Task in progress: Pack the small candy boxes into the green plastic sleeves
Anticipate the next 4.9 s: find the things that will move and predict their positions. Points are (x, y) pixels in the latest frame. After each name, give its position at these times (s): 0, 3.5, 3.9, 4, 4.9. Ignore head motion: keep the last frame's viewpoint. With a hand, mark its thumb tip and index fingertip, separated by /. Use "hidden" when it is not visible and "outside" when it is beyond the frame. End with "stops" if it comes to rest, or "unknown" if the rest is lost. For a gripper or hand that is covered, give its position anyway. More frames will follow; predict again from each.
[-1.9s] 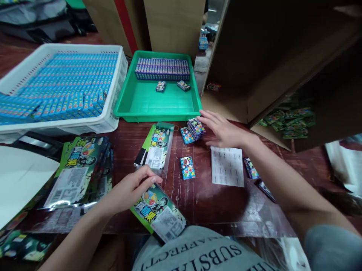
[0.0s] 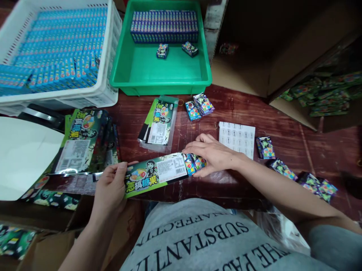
green printed plastic sleeve: (156, 174) hidden (185, 147) (189, 151) (160, 168)
small green candy box: hidden hidden (274, 133) (248, 142) (196, 155)
right hand: (194, 179)/(181, 156) (280, 97)/(289, 81) (267, 151)/(285, 116) (246, 160)/(258, 126) (198, 174)/(196, 141)

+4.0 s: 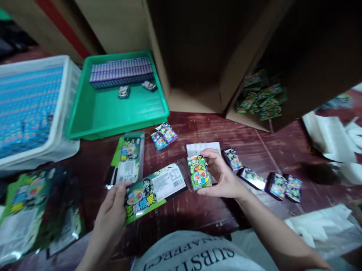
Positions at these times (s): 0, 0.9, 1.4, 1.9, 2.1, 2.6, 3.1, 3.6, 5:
green printed plastic sleeve: (156, 191) (127, 222) (129, 215) (127, 224) (126, 217) (159, 205) (166, 206) (177, 208) (191, 196)
small green candy box: (199, 172) (156, 200) (155, 193) (162, 204) (158, 194) hidden hidden hidden hidden
left hand: (125, 186)/(127, 186) (82, 226)/(93, 222) (80, 226)/(93, 220) (84, 225)/(96, 219) (84, 223)/(97, 217) (119, 226)/(137, 208) (158, 191)/(151, 177) (163, 182)/(162, 181) (189, 175)/(191, 176)
right hand: (201, 192)/(203, 154) (163, 220)/(153, 185) (158, 198)/(165, 186) (160, 201)/(155, 190) (163, 192)/(158, 180) (168, 184)/(165, 165) (173, 190)/(181, 166) (187, 183)/(186, 178) (197, 147)/(199, 150)

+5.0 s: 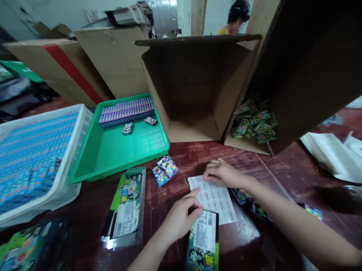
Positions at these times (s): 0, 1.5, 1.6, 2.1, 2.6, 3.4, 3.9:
green printed plastic sleeve: (204, 241) (115, 265) outside outside outside outside outside
stack of filled green sleeves: (34, 248) (34, 248) (34, 248) (34, 248) (34, 248) (34, 248) outside
left hand: (200, 212)/(202, 214) outside/(61, 256) outside outside unknown
right hand: (205, 179)/(207, 182) (177, 230)/(182, 229) (153, 245)/(161, 242) outside/(108, 247) outside outside outside

